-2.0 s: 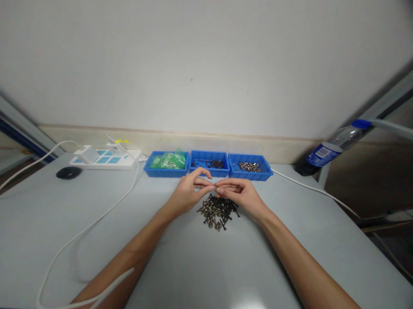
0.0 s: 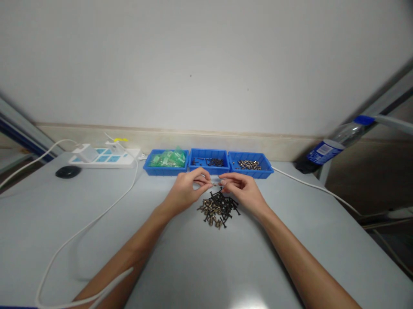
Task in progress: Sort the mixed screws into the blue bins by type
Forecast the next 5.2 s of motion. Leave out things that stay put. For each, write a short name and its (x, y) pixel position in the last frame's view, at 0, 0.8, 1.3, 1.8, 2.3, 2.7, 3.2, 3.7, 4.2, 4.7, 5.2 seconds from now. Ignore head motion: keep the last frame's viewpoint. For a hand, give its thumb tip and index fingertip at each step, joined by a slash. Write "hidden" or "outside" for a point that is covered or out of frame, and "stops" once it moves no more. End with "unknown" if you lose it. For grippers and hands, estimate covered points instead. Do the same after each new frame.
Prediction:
small silver screw: (214, 184) (209, 179) (207, 176) (207, 176) (207, 176) (207, 176) (207, 176) (207, 176) (207, 176) (207, 176) (215, 191)
black screw: hidden hidden hidden hidden (213, 189) (210, 190) (215, 181) (219, 180) hidden hidden hidden
left hand: (212, 185)/(210, 182) (212, 190)/(217, 185) (209, 190)/(214, 193) (215, 186)/(210, 180) (206, 192)/(212, 191) (206, 189)/(208, 192) (213, 180)/(210, 179) (213, 185)/(214, 184) (198, 188)/(214, 181) (205, 186)/(210, 183) (214, 193)/(218, 193)
right hand: (222, 183)/(219, 178) (223, 185)/(222, 183) (225, 182)/(223, 180) (220, 190)/(217, 184) (223, 172)/(223, 158) (229, 174)/(226, 167) (221, 187)/(219, 181) (223, 181)/(223, 178) (230, 173)/(227, 164) (231, 173)/(229, 167) (233, 172)/(230, 168)

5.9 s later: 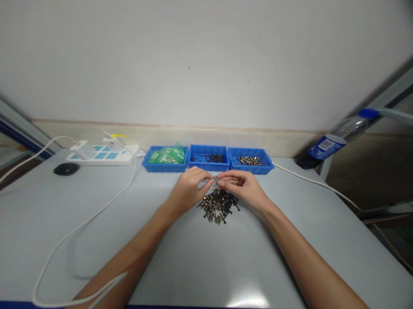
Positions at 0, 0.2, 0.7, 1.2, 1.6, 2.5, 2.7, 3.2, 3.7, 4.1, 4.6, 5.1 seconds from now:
black screw: hidden hidden hidden (208, 181) (215, 178) (219, 182) (219, 182) (218, 183) (216, 183) (210, 180) (215, 179) hidden
black screw: hidden hidden (218, 187) (218, 187) (214, 186) (206, 183) (212, 180) (216, 178) hidden hidden hidden hidden
left hand: (213, 180)/(213, 182) (214, 183)/(216, 184) (203, 189)/(219, 187) (205, 182)/(210, 181) (212, 180)/(213, 172) (202, 184)/(209, 182) (206, 181)/(211, 175) (212, 179)/(209, 171) (206, 189)/(219, 189) (206, 182)/(210, 178) (210, 181)/(211, 175) (209, 187)/(213, 188)
right hand: (220, 183)/(217, 178) (221, 181)/(219, 178) (243, 161)/(243, 157) (235, 167)/(232, 164) (220, 184)/(217, 177) (229, 174)/(225, 165) (225, 178)/(222, 172) (222, 181)/(219, 178) (232, 169)/(228, 157) (230, 171)/(224, 166) (221, 179)/(216, 179) (230, 171)/(227, 159)

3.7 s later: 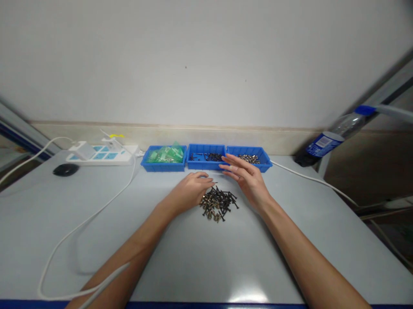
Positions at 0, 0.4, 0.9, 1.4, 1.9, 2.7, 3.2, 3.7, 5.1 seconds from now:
black screw: hidden hidden hidden (211, 187) (214, 178) hidden hidden hidden hidden
left hand: (205, 188)/(217, 187) (205, 180)/(209, 177) (209, 179)/(210, 173) (208, 186)/(212, 186) (209, 179)/(210, 179) (207, 188)/(211, 192) (205, 183)/(206, 185) (211, 185)/(210, 182) (210, 181)/(209, 181)
right hand: (230, 167)/(226, 156) (228, 169)/(223, 165) (220, 177)/(215, 177) (228, 169)/(225, 158) (221, 177)/(219, 173) (226, 170)/(223, 157) (223, 171)/(220, 167) (217, 183)/(216, 179) (217, 183)/(214, 178)

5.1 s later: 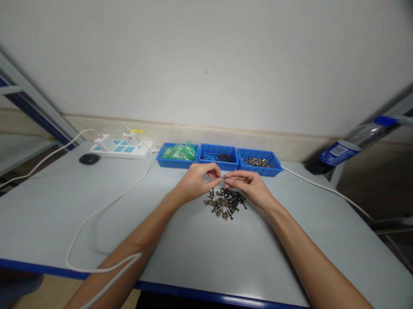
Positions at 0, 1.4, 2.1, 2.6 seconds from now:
black screw: hidden (221, 180) (234, 168) hidden
left hand: (221, 180)/(221, 179) (218, 183)/(220, 182) (218, 189)/(221, 185) (212, 182)/(214, 184)
right hand: (228, 181)/(225, 177) (236, 172)/(233, 167) stops

